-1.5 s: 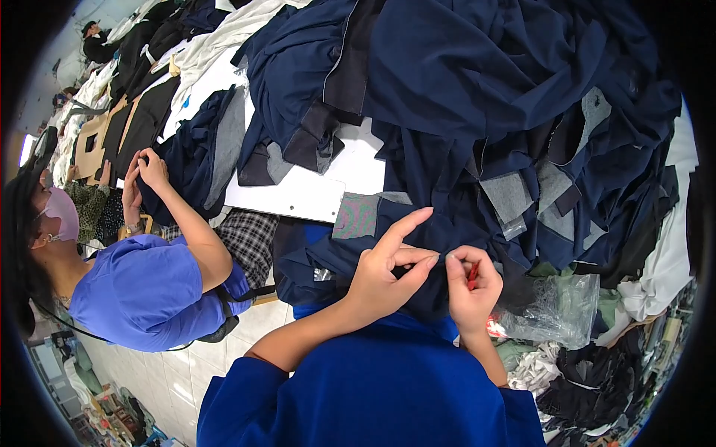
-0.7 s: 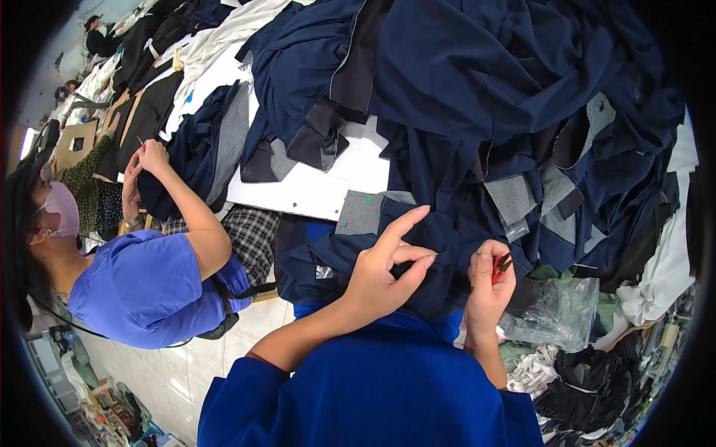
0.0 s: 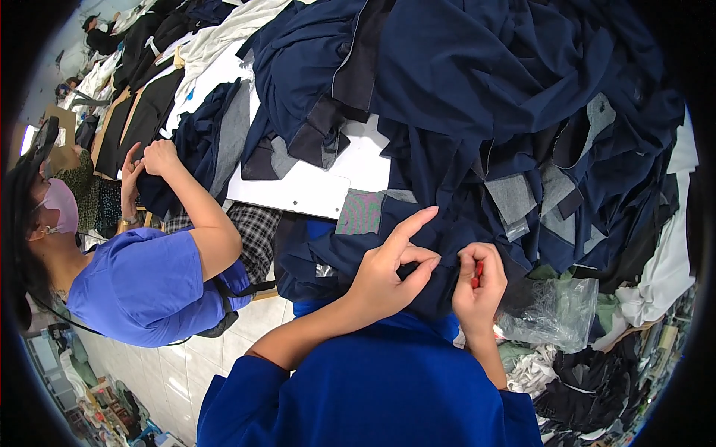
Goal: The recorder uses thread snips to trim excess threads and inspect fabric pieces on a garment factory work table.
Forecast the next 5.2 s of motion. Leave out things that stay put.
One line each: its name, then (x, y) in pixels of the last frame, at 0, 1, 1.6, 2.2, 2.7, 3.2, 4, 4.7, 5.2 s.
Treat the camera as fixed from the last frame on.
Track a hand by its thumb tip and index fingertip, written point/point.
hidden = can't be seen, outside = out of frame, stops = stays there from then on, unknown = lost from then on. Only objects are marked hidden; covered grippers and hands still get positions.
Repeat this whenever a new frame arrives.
red thread snips: (478, 272) (496, 280) (484, 267) (476, 273) (462, 269) (386, 304) (440, 266) (407, 290) (401, 267)
navy trousers with grey lining: (386, 246) (386, 246) (386, 246) (396, 258) (391, 254) (391, 247) (393, 243) (397, 242) (389, 253)
left hand: (431, 264)/(429, 208) (433, 260)/(434, 208) (434, 267)/(436, 217) (362, 223)/(355, 191) (363, 309)/(351, 245) (364, 261)/(375, 239) (363, 258)/(363, 223) (370, 229)/(366, 224) (360, 265)/(372, 260)
right hand: (468, 251)/(468, 255) (500, 251)/(492, 252) (471, 254)/(469, 255) (503, 241)/(479, 242) (440, 277)/(464, 264) (363, 308)/(383, 295) (416, 264)/(429, 273) (395, 280)/(403, 280) (374, 299)/(394, 245)

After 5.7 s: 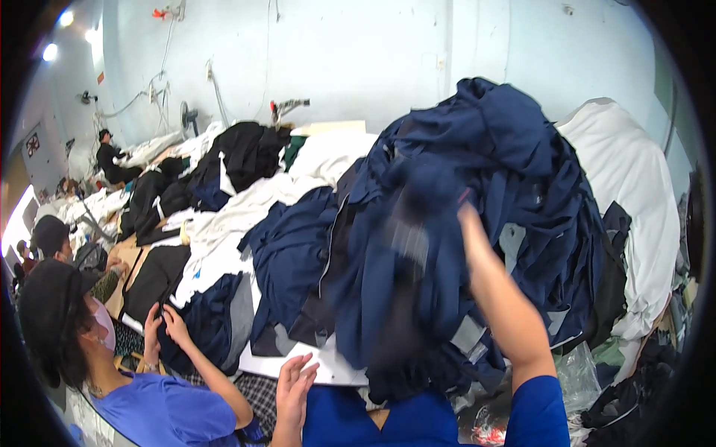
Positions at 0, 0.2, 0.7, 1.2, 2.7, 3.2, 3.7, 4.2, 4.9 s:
red thread snips: (463, 198) (533, 142) (494, 346) (467, 383) hidden (426, 403) (448, 394) (488, 383) (464, 373)
navy trousers with grey lining: (414, 240) (490, 120) (468, 192) stops
navy trousers with grey lining: (291, 263) (291, 263) (291, 263) (285, 277) (360, 380) (359, 363) (372, 361) (395, 365) (397, 366)
left hand: (307, 377)/(303, 357) (304, 382)/(307, 376) (324, 330)/(323, 322) (332, 334)/(327, 333) (333, 389)/(344, 400) (332, 354)/(336, 360) (341, 349)/(344, 326) (387, 351)/(387, 340) (407, 437)/(406, 432)
right hand: (440, 201)/(430, 196) (544, 118)/(535, 122) (486, 335)/(490, 342) (461, 372)/(466, 377) (421, 406)/(433, 408) (413, 402)/(419, 394) (438, 391)/(428, 390) (499, 366)/(490, 366) (459, 369)/(451, 366)

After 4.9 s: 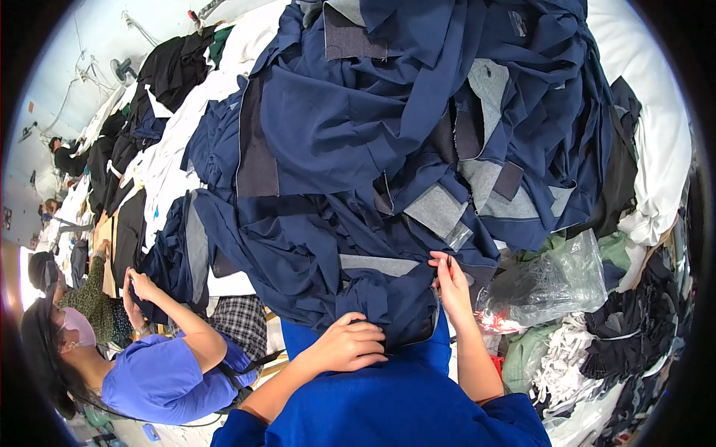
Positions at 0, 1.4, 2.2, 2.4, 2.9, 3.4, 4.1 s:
red thread snips: (449, 266) (425, 289) (403, 302) (402, 304) (413, 301) (405, 306) (402, 307)
navy trousers with grey lining: (341, 274) (301, 268) (304, 266) (303, 267) (299, 268) (293, 269) (289, 270)
left hand: (381, 356)/(379, 350) (368, 298)/(369, 291) (369, 296)/(370, 289) (368, 300)/(371, 292) (363, 297)/(368, 291) (357, 296)/(363, 288) (356, 295)/(362, 288)
right hand: (442, 261)/(433, 255) (404, 280)/(400, 278) (398, 297)/(398, 288) (397, 299)/(398, 290) (400, 307)/(408, 283) (388, 311)/(399, 289) (385, 310)/(395, 289)

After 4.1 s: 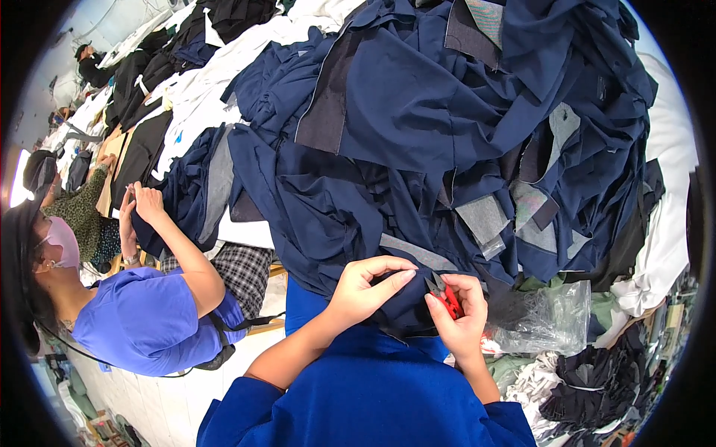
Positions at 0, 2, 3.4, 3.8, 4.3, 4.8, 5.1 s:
red thread snips: (446, 297) (445, 298) (441, 304) (446, 314) (462, 289) (446, 293) (450, 300)
left hand: (409, 276)/(413, 270) (410, 280)/(415, 271) (410, 282)/(416, 275) (411, 285)/(416, 277) (413, 300)/(419, 294) (409, 308)/(415, 300) (405, 294)/(411, 286)
right hand: (428, 296)/(445, 279) (428, 298)/(444, 279) (428, 296)/(439, 288) (429, 296)/(439, 288) (436, 292)/(436, 289) (419, 294)/(425, 283) (434, 304)/(450, 277)

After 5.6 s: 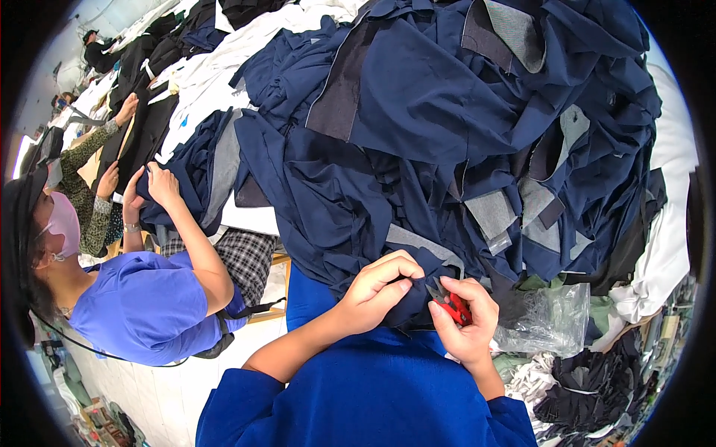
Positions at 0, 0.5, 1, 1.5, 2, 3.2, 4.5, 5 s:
red thread snips: (452, 304) (450, 306) (448, 305) (451, 287) (449, 304) (445, 299) (486, 268) (450, 306)
left hand: (407, 285)/(417, 280) (404, 287)/(415, 281) (408, 288)/(419, 280) (408, 294)/(420, 290) (402, 286)/(414, 282) (397, 280)/(409, 277) (408, 315)/(421, 317) (403, 290)/(414, 289)
right hand: (433, 304)/(445, 280) (431, 305)/(442, 282) (431, 296)/(442, 278) (449, 299)/(447, 275) (427, 304)/(438, 280) (426, 300)/(436, 276) (462, 264)/(457, 268) (429, 305)/(440, 279)

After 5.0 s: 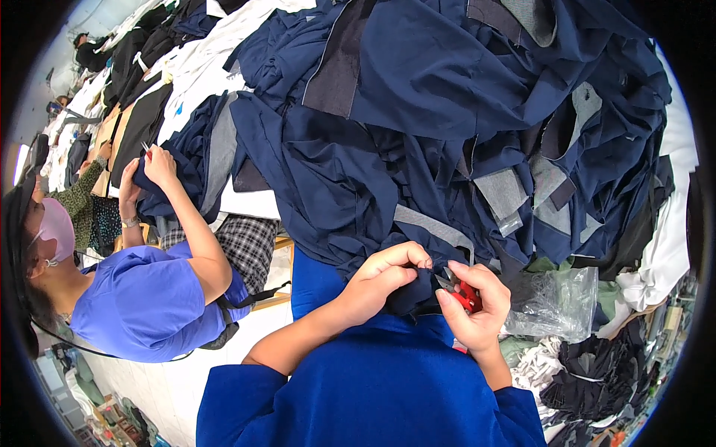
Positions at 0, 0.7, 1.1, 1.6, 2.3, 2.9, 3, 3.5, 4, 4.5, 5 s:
red thread snips: (462, 294) (459, 296) (476, 270) (496, 272) (477, 283) (463, 286) (461, 286) (460, 304) (443, 295) (449, 290) (447, 290)
left hand: (411, 277)/(424, 275) (412, 280)/(425, 281) (413, 286)/(429, 287) (409, 283)/(426, 284) (421, 290)/(437, 291) (421, 281)/(431, 273) (419, 279)/(429, 269) (415, 278)/(420, 260) (414, 267)/(409, 239) (414, 266)/(410, 236) (416, 264)/(412, 233)
right hand: (440, 292)/(452, 264) (438, 295)/(447, 270) (458, 282)/(471, 248) (482, 261)/(465, 262) (453, 269)/(453, 265) (434, 283)/(433, 264) (432, 281)/(433, 265) (437, 283)/(440, 280) (432, 297)/(442, 274) (435, 286)/(443, 270) (436, 290)/(441, 276)

